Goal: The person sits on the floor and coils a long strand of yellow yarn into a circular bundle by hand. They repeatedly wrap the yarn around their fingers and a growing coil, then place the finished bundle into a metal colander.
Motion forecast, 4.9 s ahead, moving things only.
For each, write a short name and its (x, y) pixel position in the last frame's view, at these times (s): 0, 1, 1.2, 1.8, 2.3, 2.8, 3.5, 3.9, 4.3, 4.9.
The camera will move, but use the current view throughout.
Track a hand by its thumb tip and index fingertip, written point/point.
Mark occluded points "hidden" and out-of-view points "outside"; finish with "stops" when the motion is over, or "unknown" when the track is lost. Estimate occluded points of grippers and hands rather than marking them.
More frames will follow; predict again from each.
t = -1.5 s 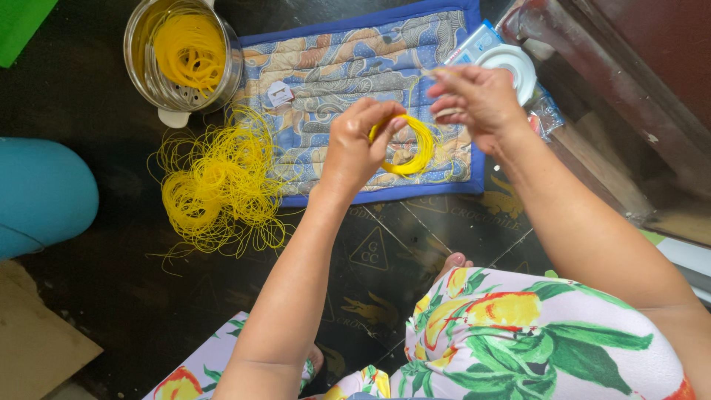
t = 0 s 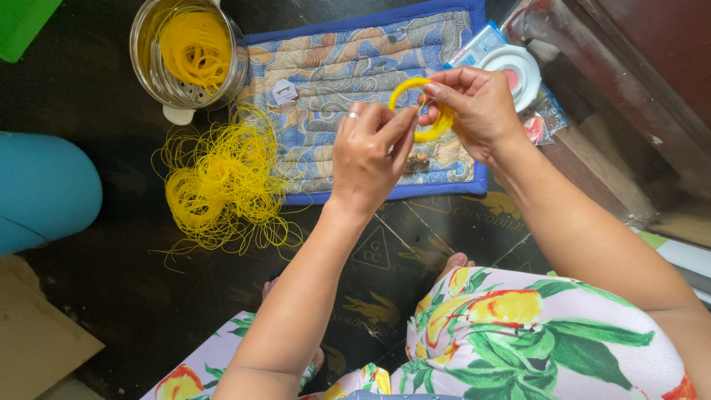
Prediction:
small coil of yellow yarn: (421, 109) (416, 126) (417, 126) (407, 139) (408, 141) (422, 151) (420, 155) (424, 153) (413, 146) (411, 145)
left hand: (411, 126)/(411, 115) (399, 133)/(401, 131) (406, 120)/(406, 114) (399, 107)/(394, 97) (400, 116)/(400, 115) (396, 117)/(404, 109) (395, 122)/(398, 115) (400, 124)/(401, 116) (393, 110)/(396, 112) (388, 72)/(395, 72)
right hand: (432, 85)/(428, 82) (423, 96)/(419, 101) (416, 100)/(413, 101) (411, 112)/(406, 106) (410, 118)/(410, 114) (411, 116)/(413, 115) (411, 123)/(413, 120) (410, 127)/(413, 121) (413, 119)/(409, 112) (411, 124)/(403, 119)

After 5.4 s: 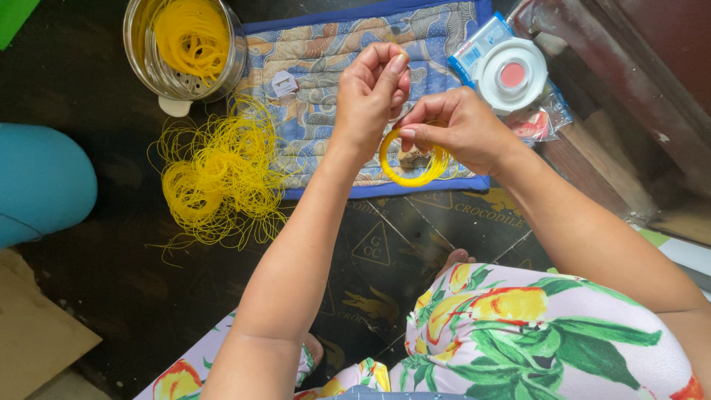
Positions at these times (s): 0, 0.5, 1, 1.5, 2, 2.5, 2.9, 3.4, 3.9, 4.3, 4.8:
small coil of yellow yarn: (413, 157) (408, 133) (414, 129) (426, 115) (426, 111) (422, 119) (420, 121) (431, 132) (440, 138) (438, 142) (440, 147)
left hand: (403, 59)/(405, 61) (380, 71)/(386, 73) (400, 88)/(402, 85) (390, 88)/(391, 86) (417, 117)/(413, 107) (414, 88)/(408, 81) (407, 90)/(414, 78) (415, 104)/(413, 101) (414, 104)/(421, 84) (419, 110)/(420, 101) (415, 114)/(421, 104)
right hand: (406, 132)/(403, 134) (412, 120)/(406, 107) (420, 102)/(411, 95) (432, 87)/(425, 81) (435, 83)/(429, 75) (425, 99)/(419, 89) (425, 103)/(418, 95) (428, 102)/(426, 97) (428, 101)/(431, 99) (426, 109)/(426, 103) (430, 112)/(429, 107)

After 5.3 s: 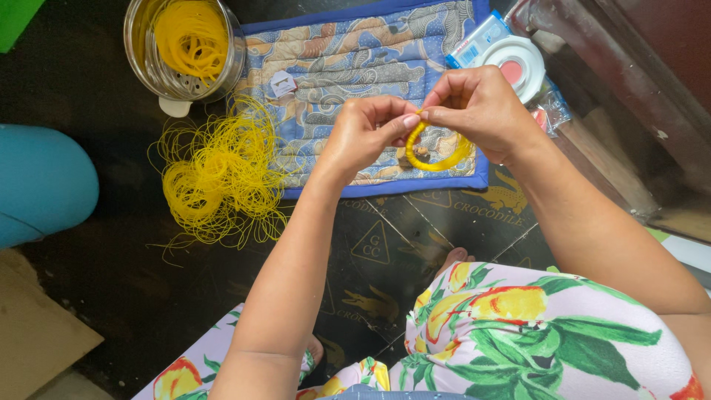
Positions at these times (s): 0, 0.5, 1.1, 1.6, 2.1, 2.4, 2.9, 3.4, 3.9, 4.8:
small coil of yellow yarn: (438, 143) (433, 140) (440, 138) (433, 141) (424, 151) (429, 137) (432, 150) (416, 122) (266, 52) (220, 42)
left hand: (414, 115)/(418, 114) (415, 110)/(412, 105) (416, 113)/(416, 97) (402, 114)/(409, 115) (408, 93)/(408, 97) (382, 77)/(392, 78) (386, 67)/(390, 72) (394, 70)/(399, 71) (249, 58)/(235, 37) (239, 72)/(190, 32)
right hand: (426, 114)/(427, 108) (427, 109)/(427, 102) (426, 105)/(432, 98) (419, 117)/(419, 107) (424, 129)/(414, 119) (429, 121)/(419, 108) (425, 133)/(417, 123) (415, 109)/(409, 95) (352, 90)/(341, 55) (341, 154)/(341, 140)

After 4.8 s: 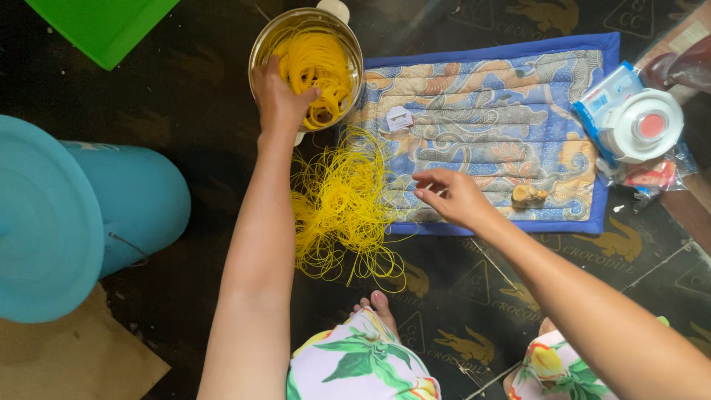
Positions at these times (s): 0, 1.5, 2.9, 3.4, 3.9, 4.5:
tangled pile of yellow yarn: (339, 206) (339, 206) (434, 158) (410, 161) (388, 159) (388, 159)
left hand: (321, 99)/(281, 56) (325, 131)/(307, 126) (390, 206)/(398, 156) (411, 212)/(400, 146) (361, 148)/(348, 123) (313, 199)/(279, 182)
right hand: (418, 194)/(416, 179) (437, 156)/(431, 140) (490, 140)/(506, 120) (443, 161)/(441, 144) (442, 131)/(439, 107) (491, 106)/(489, 99)

